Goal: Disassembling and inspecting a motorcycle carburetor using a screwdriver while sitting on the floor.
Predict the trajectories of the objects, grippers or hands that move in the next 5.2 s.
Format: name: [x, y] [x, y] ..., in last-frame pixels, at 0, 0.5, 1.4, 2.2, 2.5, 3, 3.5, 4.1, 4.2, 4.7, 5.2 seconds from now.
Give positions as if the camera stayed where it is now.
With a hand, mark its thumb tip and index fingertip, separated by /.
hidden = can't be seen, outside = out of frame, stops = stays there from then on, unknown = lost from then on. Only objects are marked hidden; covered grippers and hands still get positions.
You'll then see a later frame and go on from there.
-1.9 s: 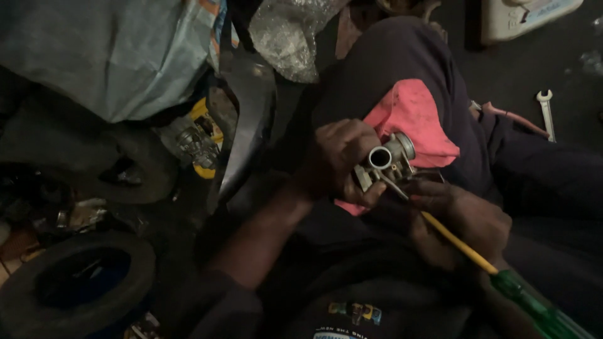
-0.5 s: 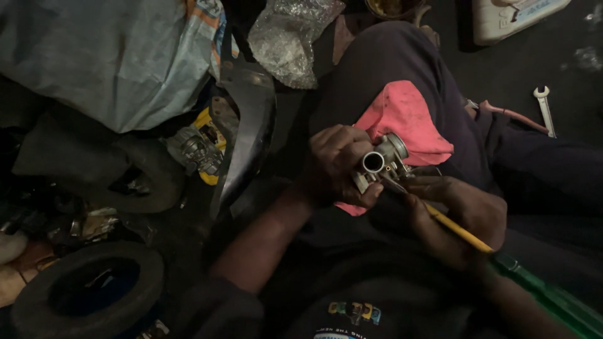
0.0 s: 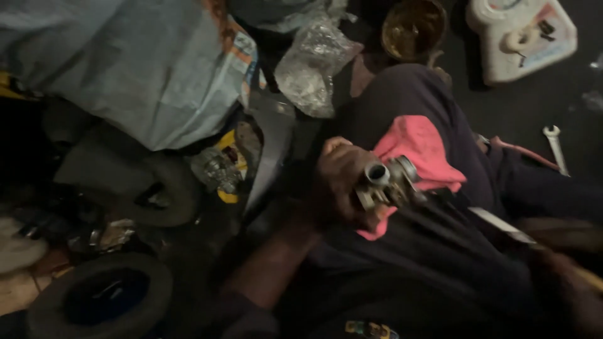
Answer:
metal carburetor: [387, 185] [385, 187] [401, 182] [407, 172] [411, 170] [415, 169] [415, 173] [411, 176] [410, 174] [411, 176] [514, 297]
green-handled screwdriver with yellow shaft: [556, 261] [513, 238] [575, 244] [495, 280] [509, 273] [483, 281] [470, 284] [523, 266] [537, 254] [593, 246] outside
left hand: [393, 200]/[378, 162] [375, 195]/[380, 178] [401, 204]/[393, 169] [412, 200]/[401, 138] [415, 196]/[413, 136] [426, 190]/[415, 131] [422, 186]/[420, 137] [422, 197]/[418, 142] [421, 196]/[420, 145] [422, 205]/[411, 145] [476, 282]/[506, 231]
right hand: [496, 228]/[496, 218] [449, 191]/[446, 176] [507, 202]/[496, 182] [428, 214]/[433, 200] [429, 210]/[438, 198] [424, 203]/[437, 190] [418, 211]/[428, 201] [437, 195]/[442, 184] [451, 194]/[454, 186] [526, 191]/[528, 192] [589, 181]/[569, 160]

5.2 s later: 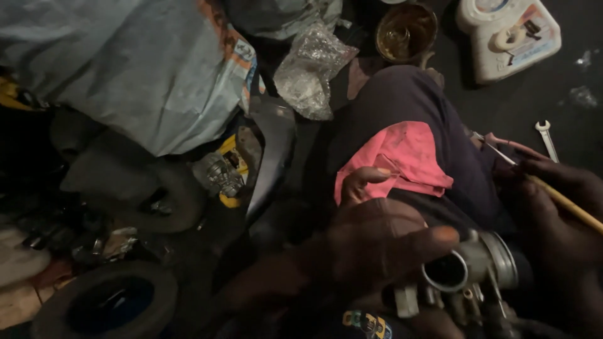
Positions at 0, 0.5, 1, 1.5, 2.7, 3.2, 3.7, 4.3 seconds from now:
metal carburetor: [462, 281] [395, 186] [402, 182] [389, 178] [366, 146] [358, 154] [349, 163] [388, 164]
green-handled screwdriver with yellow shaft: [551, 193] [539, 241] [505, 252] [487, 244] hidden hidden hidden [468, 251]
left hand: [437, 274]/[444, 223] [393, 213]/[392, 158] [390, 199]/[406, 150] [386, 193]/[392, 147] [375, 145]/[379, 122] [360, 131]/[360, 118] [354, 158]/[356, 142] [388, 185]/[400, 132]
right hand: [528, 177]/[512, 161] [463, 221]/[464, 207] [422, 214]/[423, 198] [412, 210]/[414, 190] unknown

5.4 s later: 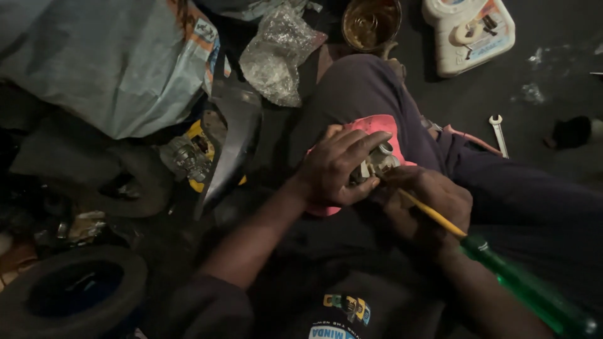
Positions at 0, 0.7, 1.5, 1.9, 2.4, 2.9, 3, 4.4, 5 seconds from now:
green-handled screwdriver with yellow shaft: [466, 238] [504, 174] [490, 181] [494, 145] [490, 158] [474, 205] [473, 205] [468, 244] [439, 251]
left hand: [376, 184]/[385, 132] [366, 185]/[382, 140] [369, 168]/[382, 129] [366, 170]/[380, 134] [358, 175]/[379, 133] [380, 191]/[385, 137] [379, 193]/[384, 140] [377, 189]/[381, 132] [376, 187]/[379, 131]
right hand: [393, 187]/[393, 175] [414, 167]/[411, 161] [400, 166]/[402, 159] [419, 164]/[416, 157] [437, 172]/[445, 163] [400, 179]/[414, 177] [399, 182]/[412, 180] [387, 187]/[402, 169] [391, 200]/[390, 195]

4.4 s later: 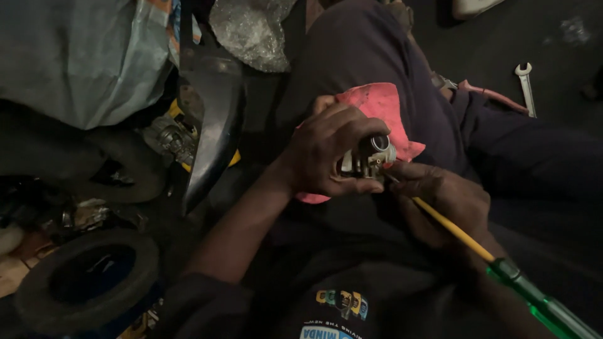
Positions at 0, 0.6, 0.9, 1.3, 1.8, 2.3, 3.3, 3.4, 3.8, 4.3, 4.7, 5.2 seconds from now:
green-handled screwdriver with yellow shaft: [490, 259] [454, 266] [455, 262] [479, 260] [488, 258] [487, 249] [494, 217] [495, 209] [501, 175] [507, 162] stops
right hand: [394, 187]/[412, 167] [398, 204]/[397, 197] [392, 193]/[397, 193] [392, 188]/[399, 186] [390, 188]/[397, 181] [397, 188]/[403, 183] [400, 175]/[413, 170] [404, 172]/[416, 170] [411, 159]/[423, 159] [412, 155]/[424, 157] [415, 155]/[425, 155] [417, 151]/[428, 148]

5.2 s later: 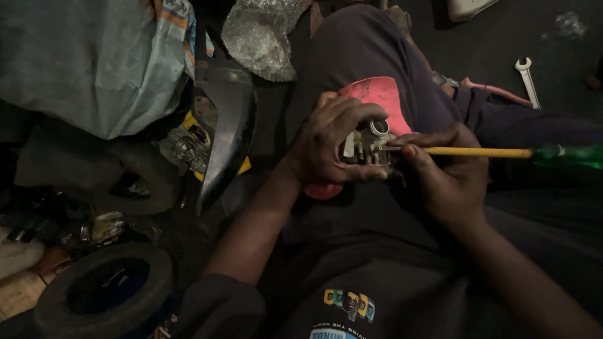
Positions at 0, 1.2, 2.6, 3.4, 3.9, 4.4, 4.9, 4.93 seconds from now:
metal carburetor: [370, 146] [371, 139] [370, 126] [369, 131] [365, 131] [367, 117] [366, 126] [367, 127]
green-handled screwdriver with yellow shaft: [499, 153] [517, 152] [492, 186] [505, 185] [508, 176] [495, 131] [474, 121] [474, 120]
left hand: [388, 180]/[381, 117] [385, 171]/[383, 107] [385, 163]/[376, 93] [384, 168]/[379, 103] [384, 168]/[379, 101] [384, 149]/[367, 83] [385, 157]/[378, 89] [384, 159]/[379, 91]
right hand: [412, 145]/[422, 141] [410, 145]/[420, 142] [406, 154]/[411, 146] [402, 149]/[415, 147] [403, 142]/[414, 137] [433, 137]/[444, 140] [418, 137]/[425, 139] [418, 137]/[424, 139]

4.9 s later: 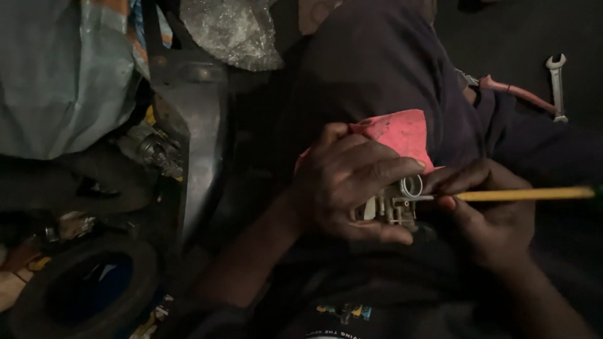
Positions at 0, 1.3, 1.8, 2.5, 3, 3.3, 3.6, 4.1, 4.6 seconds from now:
green-handled screwdriver with yellow shaft: [518, 195] [514, 186] [519, 182] [521, 185] [546, 182] [540, 260] [530, 312] [532, 318] [530, 310]
left hand: [412, 244]/[418, 161] [402, 250]/[421, 173] [404, 250]/[423, 175] [403, 251]/[422, 172] [408, 247]/[425, 166] [411, 234]/[409, 159] [407, 235]/[407, 158] [409, 237]/[410, 163] [409, 239]/[410, 164]
right hand: [446, 197]/[451, 194] [436, 202]/[440, 195] [438, 197]/[441, 192] [431, 198]/[437, 191] [487, 187]/[491, 184] [445, 213]/[456, 208] [423, 222]/[432, 220] [416, 221]/[428, 223] [421, 227]/[428, 223]

